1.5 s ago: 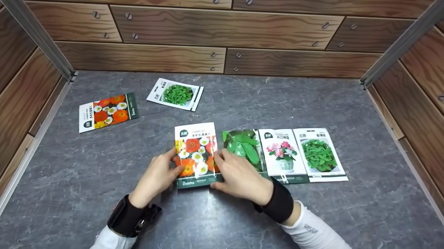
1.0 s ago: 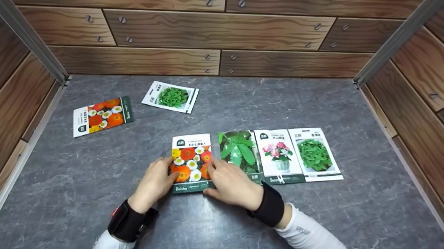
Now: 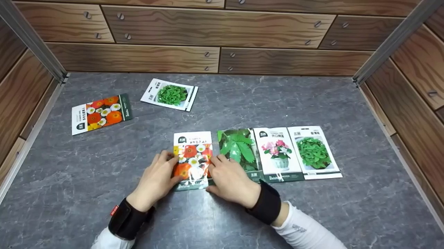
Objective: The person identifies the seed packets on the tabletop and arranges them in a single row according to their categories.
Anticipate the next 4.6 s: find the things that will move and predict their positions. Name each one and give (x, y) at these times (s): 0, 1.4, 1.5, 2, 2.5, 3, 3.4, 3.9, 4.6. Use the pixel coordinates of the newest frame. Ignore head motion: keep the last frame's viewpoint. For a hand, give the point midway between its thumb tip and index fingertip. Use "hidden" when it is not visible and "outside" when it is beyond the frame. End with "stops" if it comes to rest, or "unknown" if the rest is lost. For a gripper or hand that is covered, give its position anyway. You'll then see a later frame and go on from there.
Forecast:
left hand: (190, 170) (194, 172) (194, 172) (195, 172) (195, 172) (195, 172) (191, 163) (173, 137) (165, 112)
right hand: (216, 182) (223, 182) (223, 182) (224, 182) (224, 181) (224, 180) (218, 172) (208, 156) (196, 101)

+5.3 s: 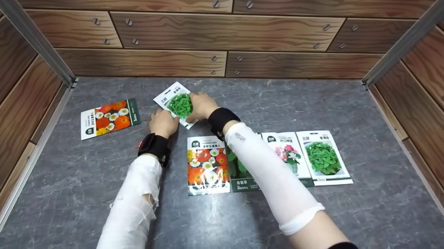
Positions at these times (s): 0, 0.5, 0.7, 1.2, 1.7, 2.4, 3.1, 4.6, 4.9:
white mint seed packet: (178, 104) (179, 102) (179, 101) (180, 105) (174, 126) (167, 138) (164, 158) (164, 167) (164, 166)
left hand: (182, 120) (179, 115) (178, 112) (171, 113) (164, 132) (156, 142) (156, 160) (158, 172) (158, 172)
right hand: (197, 112) (197, 100) (199, 100) (206, 109) (199, 134) (191, 153) (186, 172) (186, 188) (186, 187)

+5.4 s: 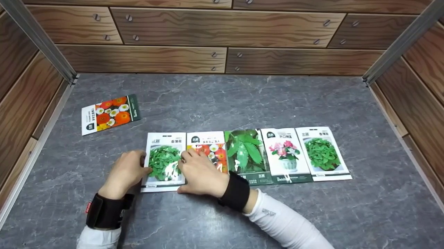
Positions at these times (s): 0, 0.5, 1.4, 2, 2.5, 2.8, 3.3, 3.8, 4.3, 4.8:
orange poppy seed packet: (111, 114) (111, 114) (111, 114) (111, 114) (111, 114) (111, 114) (111, 114) (111, 114) (110, 115) (109, 129)
left hand: (159, 169) (159, 164) (163, 167) (163, 167) (163, 166) (162, 159) (149, 143) (139, 132) (138, 132) (121, 137)
right hand: (188, 182) (188, 180) (187, 177) (187, 177) (186, 176) (187, 174) (188, 168) (181, 150) (176, 136) (170, 130)

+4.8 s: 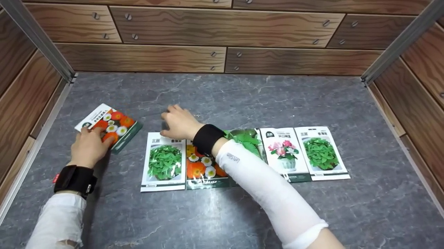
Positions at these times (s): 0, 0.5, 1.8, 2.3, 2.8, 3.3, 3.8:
orange poppy seed packet: (108, 128) (104, 139) (109, 139) (113, 157) (118, 161) (121, 162) (122, 163)
left hand: (120, 136) (108, 146) (103, 141) (110, 153) (115, 157) (117, 159) (118, 160)
right hand: (169, 129) (143, 138) (133, 152) (134, 180) (138, 188) (141, 188) (143, 188)

